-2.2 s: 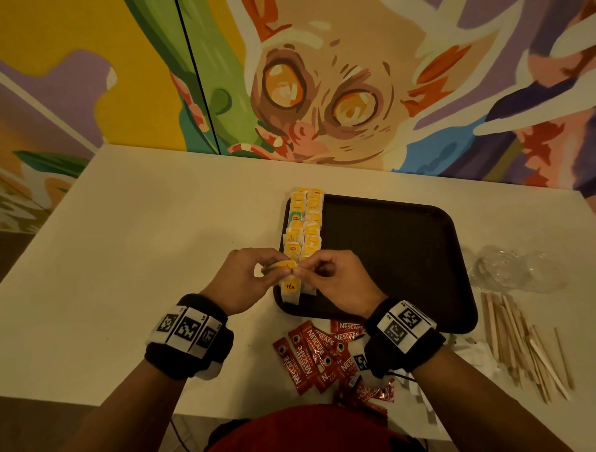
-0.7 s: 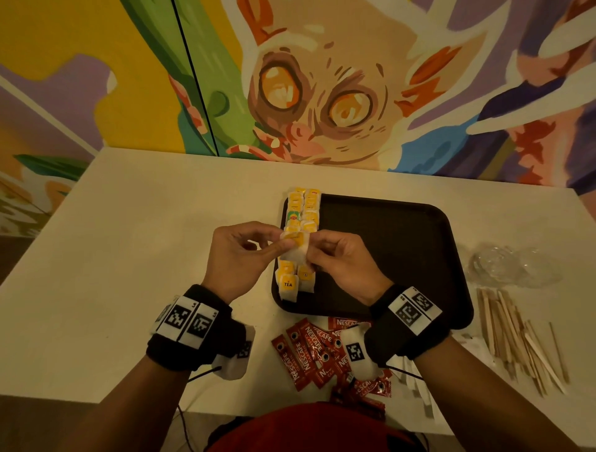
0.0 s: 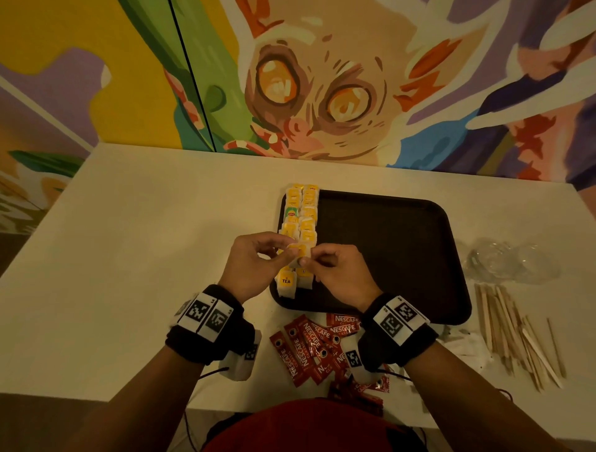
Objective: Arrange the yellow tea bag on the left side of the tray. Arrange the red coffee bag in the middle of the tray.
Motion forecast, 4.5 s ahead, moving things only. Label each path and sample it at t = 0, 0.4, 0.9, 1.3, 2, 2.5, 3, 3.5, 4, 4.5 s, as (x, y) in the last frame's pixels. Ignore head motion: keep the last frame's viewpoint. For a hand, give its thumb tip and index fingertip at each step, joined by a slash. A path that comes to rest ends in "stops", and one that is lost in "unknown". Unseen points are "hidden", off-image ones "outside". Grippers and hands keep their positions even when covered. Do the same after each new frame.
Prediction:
yellow tea bag: (298, 253) (306, 283) stops
left hand: (295, 248)/(297, 242) (289, 279)/(284, 265) (288, 281)/(278, 267) (284, 267)/(281, 263) (276, 276)/(279, 260) (278, 274)/(276, 254) (278, 275)/(277, 253) (276, 277)/(269, 264) (307, 329)/(321, 309) (309, 332)/(314, 322)
right hand: (303, 259)/(301, 257) (312, 290)/(311, 288) (303, 291)/(313, 277) (308, 268)/(319, 256) (310, 240)/(311, 244) (310, 216)/(312, 227) (311, 201)/(312, 207) (352, 237)/(349, 240) (357, 328)/(347, 317) (349, 333)/(347, 325)

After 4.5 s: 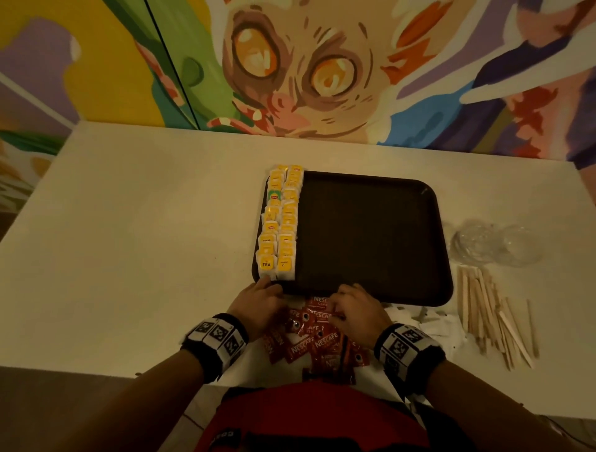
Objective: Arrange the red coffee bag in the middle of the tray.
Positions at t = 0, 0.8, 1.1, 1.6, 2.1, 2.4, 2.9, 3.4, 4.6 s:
red Nescafe coffee sachet: hidden (336, 203) (325, 187) stops
red Nescafe coffee sachet: hidden (290, 205) (300, 198) (306, 201) (307, 197) (310, 193) (313, 189) (320, 189) (320, 188)
left hand: (287, 313)/(293, 302) (281, 211)/(285, 202) (291, 202)/(293, 197) (296, 206)/(300, 199) (297, 202)/(300, 195) (301, 198)/(303, 191) (300, 192)/(300, 184) (287, 202)/(287, 190) (285, 232)/(287, 226)
right hand: (325, 313)/(324, 306) (354, 204)/(343, 196) (339, 184)/(336, 180) (334, 181)/(344, 178) (336, 185)/(343, 182) (339, 182)/(346, 180) (321, 193)/(318, 188) (331, 191)/(337, 190) (332, 187)/(340, 187)

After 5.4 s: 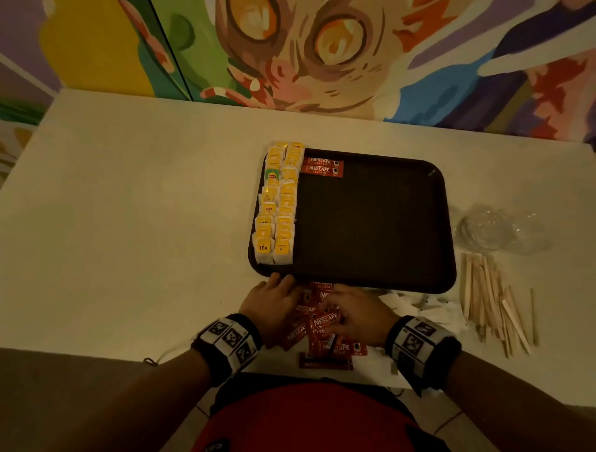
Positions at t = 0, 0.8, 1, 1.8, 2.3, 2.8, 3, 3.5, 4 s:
red Nescafe coffee sachet: hidden hidden (337, 298) (337, 298) (334, 288) (340, 216) (337, 190) (321, 179) (319, 178)
red Nescafe coffee sachet: hidden (321, 281) (324, 267) (315, 258) (308, 248) (294, 215) (292, 205) (306, 196) (309, 199)
red Nescafe coffee sachet: hidden (304, 287) (301, 275) (286, 240) (274, 224) (268, 205) (267, 194) (281, 190) (285, 190)
left hand: (307, 313)/(304, 283) (297, 312)/(295, 280) (291, 287)/(289, 280) (301, 242)/(301, 250) (287, 233)/(288, 239) (273, 212)/(285, 212) (270, 201)/(283, 200) (285, 192)/(296, 189) (289, 194)/(299, 192)
right hand: (324, 327)/(318, 307) (319, 292)/(318, 286) (327, 270)/(324, 269) (325, 261)/(324, 252) (330, 292)/(342, 285) (337, 216)/(335, 211) (340, 197)/(336, 182) (331, 185)/(329, 180) (333, 179)/(336, 170)

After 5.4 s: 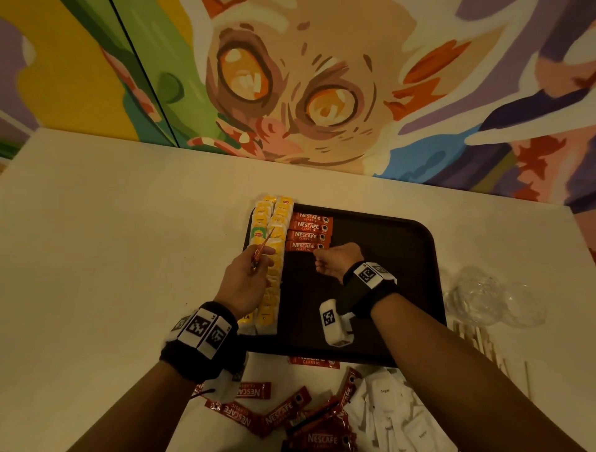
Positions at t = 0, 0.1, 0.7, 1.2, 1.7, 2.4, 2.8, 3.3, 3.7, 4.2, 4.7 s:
red Nescafe coffee sachet: (262, 248) (262, 249) (261, 248) (269, 253) (267, 254) (291, 263) (295, 270) (310, 252) stops
left hand: (265, 250)/(274, 249) (266, 251)/(275, 250) (265, 252)/(275, 250) (271, 258)/(282, 260) (270, 258)/(280, 261) (285, 268)/(284, 256) (287, 271)/(286, 265) (270, 260)/(271, 257) (264, 261)/(267, 260) (256, 265)/(260, 262) (249, 269)/(252, 266)
right hand: (313, 254)/(318, 255) (313, 253)/(320, 254) (312, 254)/(336, 241) (315, 253)/(331, 239) (316, 250)/(318, 238) (304, 265)/(300, 259) (313, 268)/(307, 262) (328, 255)/(329, 250) (324, 254)/(329, 255) (317, 252)/(325, 255) (320, 248)/(326, 249)

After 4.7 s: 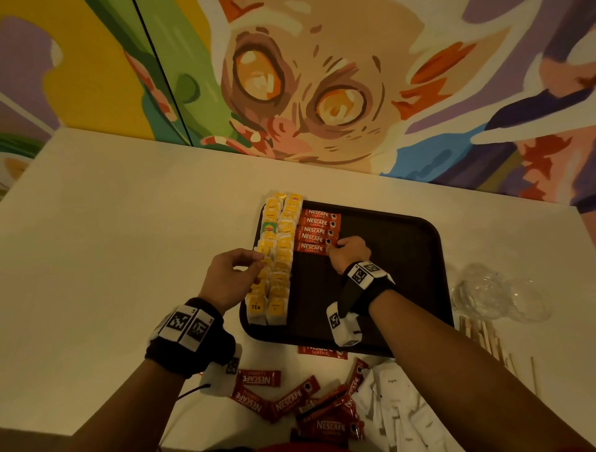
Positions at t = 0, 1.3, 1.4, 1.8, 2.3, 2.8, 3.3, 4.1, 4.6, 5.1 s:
red Nescafe coffee sachet: hidden hidden hidden (306, 349) (307, 320) (322, 270) (317, 265) stops
red Nescafe coffee sachet: hidden hidden hidden (267, 328) (272, 303) (258, 282) (258, 282) (262, 283) (268, 286) (282, 277)
red Nescafe coffee sachet: hidden (275, 359) (275, 356) (261, 322) (261, 291) (250, 271) (248, 273) (254, 272) (263, 275) (276, 270)
left hand: (261, 260)/(264, 257) (264, 367)/(267, 342) (262, 364)/(267, 341) (271, 334)/(275, 315) (287, 308)/(287, 302) (270, 281)/(272, 279) (268, 281)/(270, 278) (273, 282)/(275, 280) (278, 284)/(279, 279) (282, 273)/(292, 281)
right hand: (328, 242)/(334, 244) (305, 390)/(301, 363) (307, 378)/(303, 363) (311, 350)/(311, 340) (328, 317)/(321, 312) (343, 274)/(346, 269) (334, 263)/(340, 263) (329, 254)/(336, 256) (332, 255)/(338, 254) (315, 250)/(314, 254)

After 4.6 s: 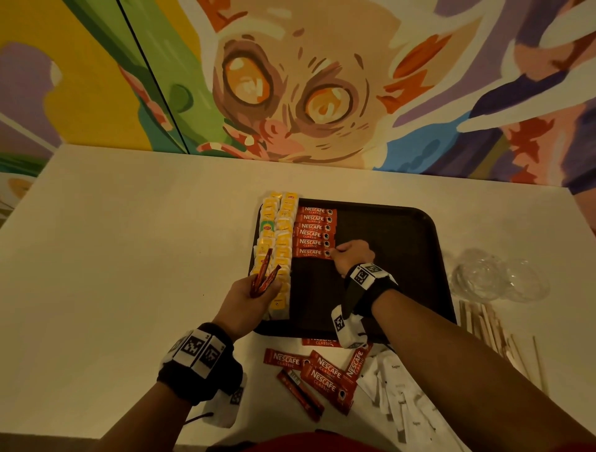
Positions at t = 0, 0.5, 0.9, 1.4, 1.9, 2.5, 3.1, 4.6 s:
red Nescafe coffee sachet: (268, 281) (281, 271) (291, 277) (303, 277) (306, 295) (300, 271) (309, 263) (312, 264)
red Nescafe coffee sachet: (263, 270) (275, 264) (278, 273) (277, 271) (279, 255) (262, 246) (260, 255) (274, 276)
left hand: (278, 278)/(279, 274) (281, 267)/(291, 274) (288, 273)/(292, 283) (284, 277)/(285, 293) (298, 269)/(296, 275) (284, 256)/(283, 259) (279, 269)/(280, 274) (281, 278)/(282, 284)
right hand: (330, 250)/(336, 249) (312, 244)/(312, 248) (301, 270)/(296, 270) (321, 262)/(317, 260) (306, 269)/(300, 257) (309, 281)/(304, 277) (330, 264)/(330, 260) (328, 252)/(333, 251)

